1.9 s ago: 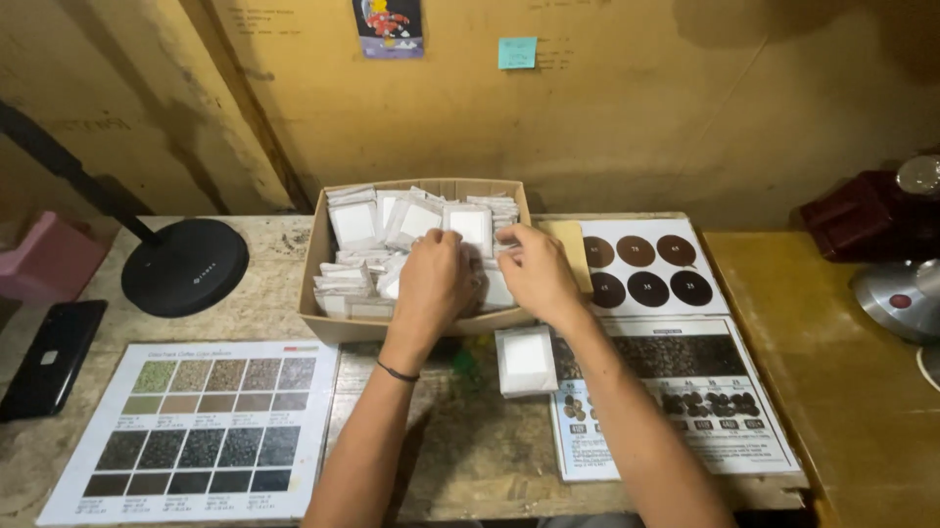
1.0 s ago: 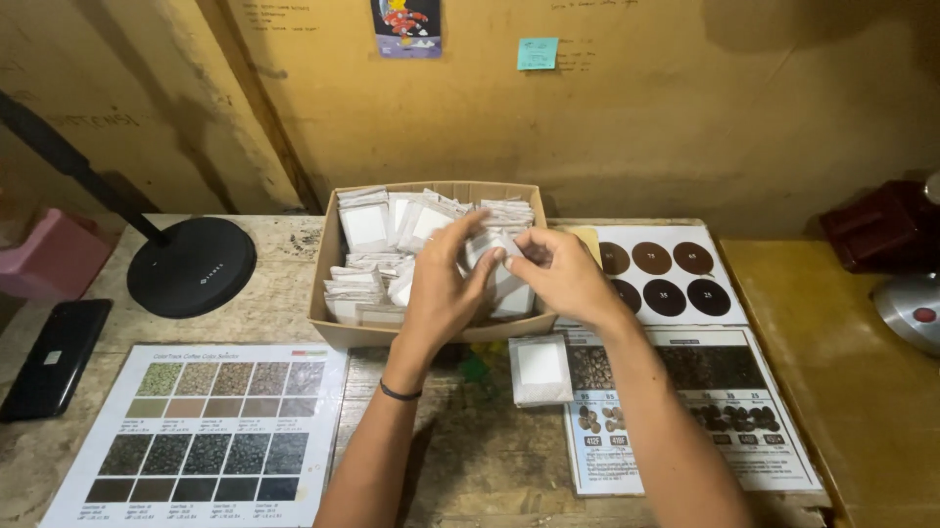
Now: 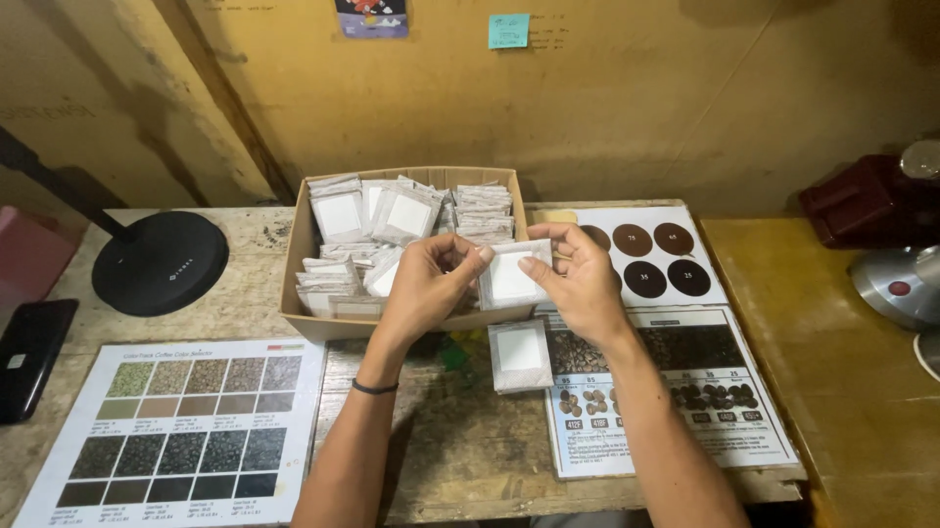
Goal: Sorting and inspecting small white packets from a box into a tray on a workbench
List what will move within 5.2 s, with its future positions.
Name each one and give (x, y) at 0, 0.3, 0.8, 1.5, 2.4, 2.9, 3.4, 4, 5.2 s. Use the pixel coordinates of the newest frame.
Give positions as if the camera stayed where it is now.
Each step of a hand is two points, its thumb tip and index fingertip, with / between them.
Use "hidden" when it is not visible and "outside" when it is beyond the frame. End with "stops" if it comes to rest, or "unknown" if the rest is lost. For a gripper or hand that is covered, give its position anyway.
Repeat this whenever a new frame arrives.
small white packet: (514, 274) (513, 291) (527, 350) stops
small white packet: (404, 214) (404, 214) (404, 214) (404, 214) (404, 214) (404, 214) (404, 214) (406, 210) (481, 249)
left hand: (491, 255)/(483, 267) (488, 252)/(485, 273) (498, 291)/(492, 307) (510, 389)/(500, 351) (508, 384)/(500, 351) (488, 355)/(496, 341) (493, 356)/(488, 325) (420, 240)/(383, 211) (468, 249)/(454, 221)
right hand: (520, 260)/(531, 230) (518, 286)/(524, 256) (541, 353)/(540, 345) (538, 362)/(540, 343) (548, 350)/(543, 328) (538, 366)/(549, 332) (559, 318)/(553, 302) (468, 243)/(462, 236) (490, 244)/(496, 238)

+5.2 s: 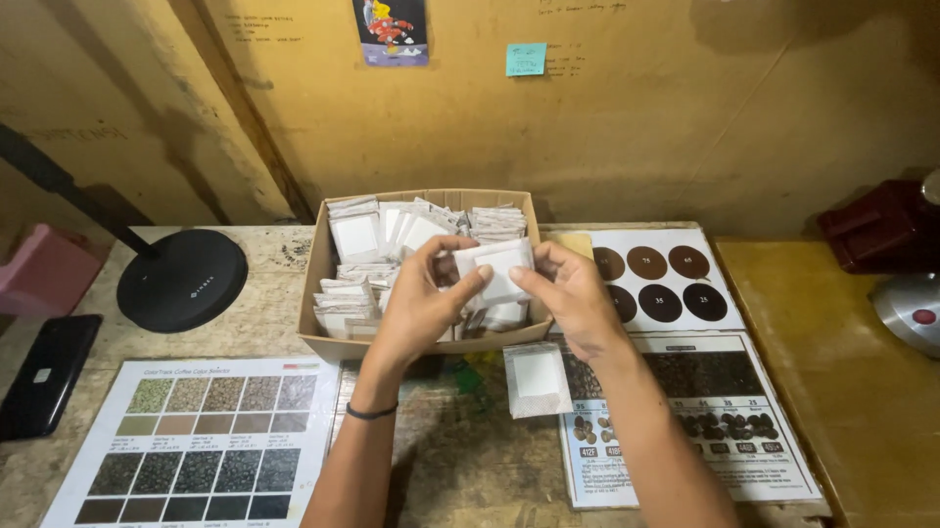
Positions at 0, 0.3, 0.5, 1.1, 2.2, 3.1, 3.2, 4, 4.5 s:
small white packet: (496, 273) (502, 285) (502, 289) (520, 303) (536, 375) stops
left hand: (485, 274)/(471, 246) (490, 285)/(487, 268) (495, 301)/(490, 282) (524, 307)/(512, 292) (504, 377)/(497, 376) (516, 412)/(497, 369) (512, 394)/(506, 362) (476, 295)/(474, 280) (480, 291)/(477, 263)
right hand: (506, 269)/(512, 263) (521, 282)/(526, 284) (525, 282)/(530, 289) (522, 293)/(530, 274) (558, 361)/(560, 351) (571, 378)/(577, 344) (575, 361)/(575, 349) (506, 292)/(500, 273) (500, 279)/(501, 277)

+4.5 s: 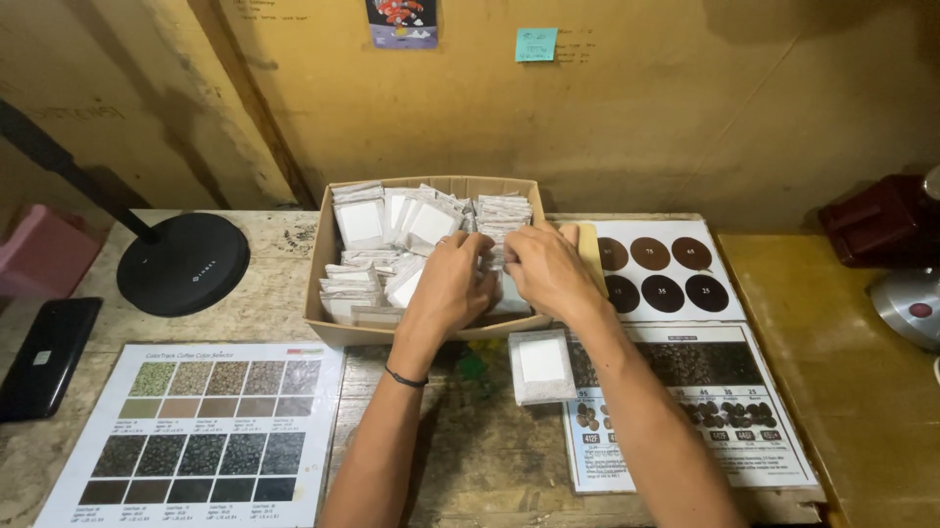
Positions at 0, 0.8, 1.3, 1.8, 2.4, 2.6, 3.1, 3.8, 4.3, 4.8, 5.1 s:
small white packet: (505, 287) (542, 291) (548, 326) (551, 351) (545, 359) stops
left hand: (491, 280)/(488, 252) (536, 280)/(539, 266) (550, 317)/(557, 307) (551, 379)/(540, 349) (528, 377)/(521, 396) (527, 374)/(523, 396) (536, 391)/(528, 356) (515, 385)/(515, 362) (522, 387)/(538, 350) (489, 303)/(495, 279) (482, 272)/(487, 247)
right hand: (512, 269)/(513, 266) (557, 307)/(565, 281) (553, 338)/(557, 330) (568, 354)/(562, 336) (558, 352)/(577, 334) (563, 353)/(571, 344) (557, 395)/(560, 346) (560, 408)/(580, 342) (561, 391)/(578, 341) (555, 293)/(546, 284) (526, 270)/(523, 253)

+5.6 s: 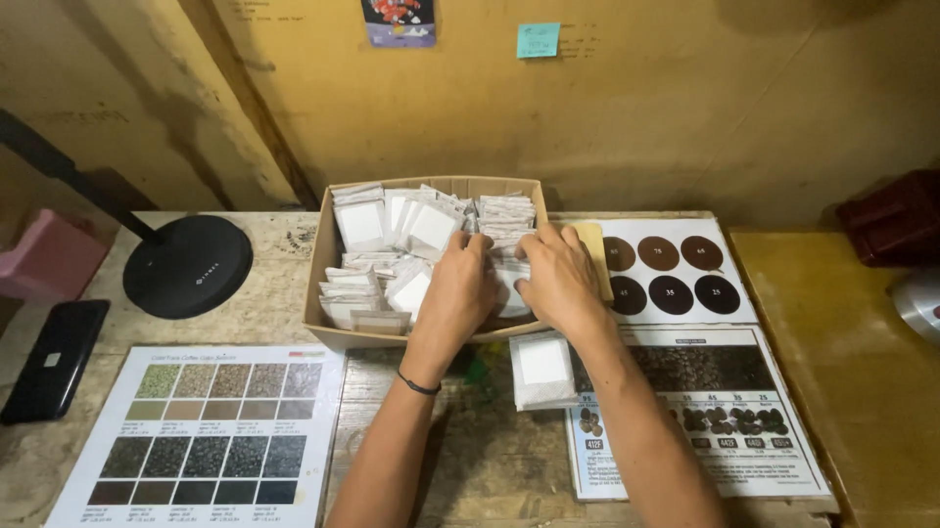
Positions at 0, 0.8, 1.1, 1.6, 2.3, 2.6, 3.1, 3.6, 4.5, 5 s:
small white packet: (508, 287) (508, 287) (511, 285) (531, 264) (546, 300) (554, 302) (555, 312) (549, 367) stops
left hand: (484, 278)/(487, 252) (487, 279)/(488, 250) (502, 281)/(503, 257) (521, 275)/(512, 269) (550, 309)/(548, 297) (548, 311)/(543, 303) (546, 310)/(548, 286) (499, 372)/(492, 355) (529, 399)/(512, 362) (499, 366)/(501, 344)
right hand: (522, 287)/(521, 261) (524, 275)/(526, 273) (521, 262)/(518, 259) (542, 275)/(543, 269) (551, 308)/(558, 301) (551, 316)/(559, 303) (564, 309)/(567, 295) (565, 373)/(579, 356) (567, 382)/(581, 348) (591, 324)/(586, 309)

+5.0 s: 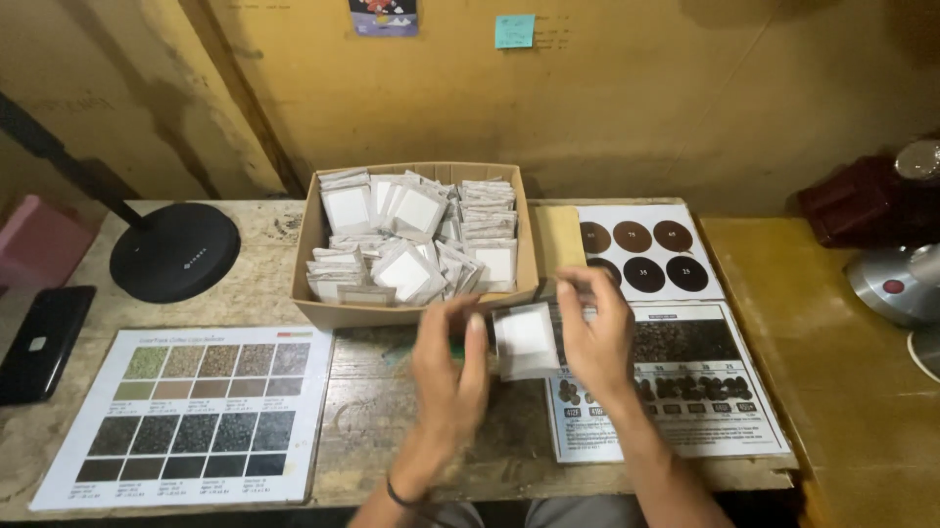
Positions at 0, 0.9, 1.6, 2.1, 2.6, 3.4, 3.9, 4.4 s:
small white packet: (493, 264) (491, 263) (493, 235) (520, 259) (519, 260) (510, 249) (521, 257) (533, 303)
left hand: (475, 319)/(478, 301) (473, 258)/(473, 243) (481, 229)/(481, 221) (499, 249)/(496, 252) (510, 250)/(513, 249) (502, 257)/(477, 270) (509, 261)/(488, 267) (526, 280)/(514, 252)
right hand: (562, 287)/(558, 275) (509, 263)/(504, 244) (497, 245)/(506, 221) (533, 236)/(533, 225) (529, 245)/(529, 250) (522, 256)/(532, 253) (522, 259)/(527, 252) (547, 309)/(556, 286)

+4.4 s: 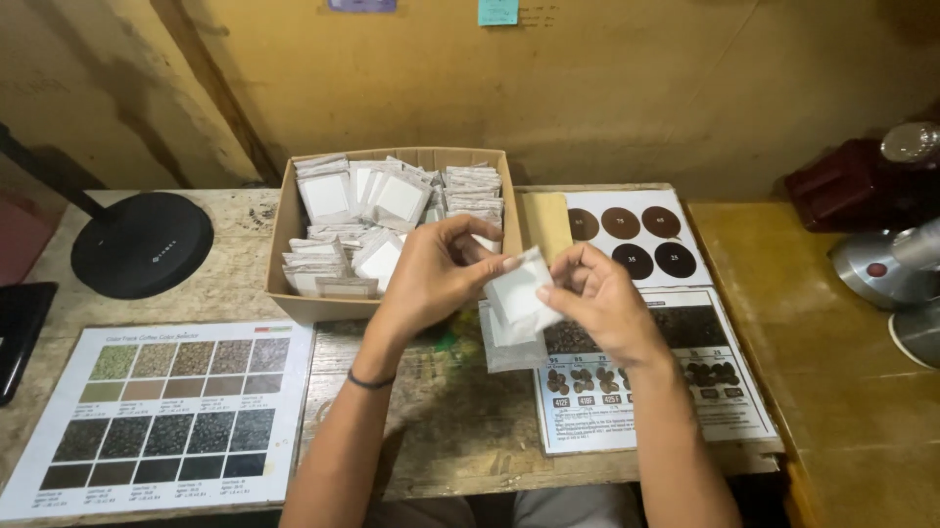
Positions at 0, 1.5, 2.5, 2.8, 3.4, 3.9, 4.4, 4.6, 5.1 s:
small white packet: (521, 295) (517, 330) stops
small white packet: hidden (480, 251) (480, 251) (480, 251) (482, 250) (479, 209) (493, 228) (488, 231) (494, 237)
left hand: (513, 272)/(501, 242) (526, 373)/(477, 321) (480, 281)/(475, 260) (460, 233)/(467, 225) (457, 240)/(462, 233) (454, 198)/(452, 196) (494, 239)/(478, 206) (498, 238)/(492, 226) (495, 230)/(491, 236)
right hand: (536, 301)/(545, 277) (544, 339)/(551, 319) (552, 264)/(543, 258) (508, 222)/(496, 221) (499, 241)/(493, 223) (490, 229)/(497, 201) (508, 210)/(506, 210) (495, 217)/(494, 218) (504, 212)/(505, 215)

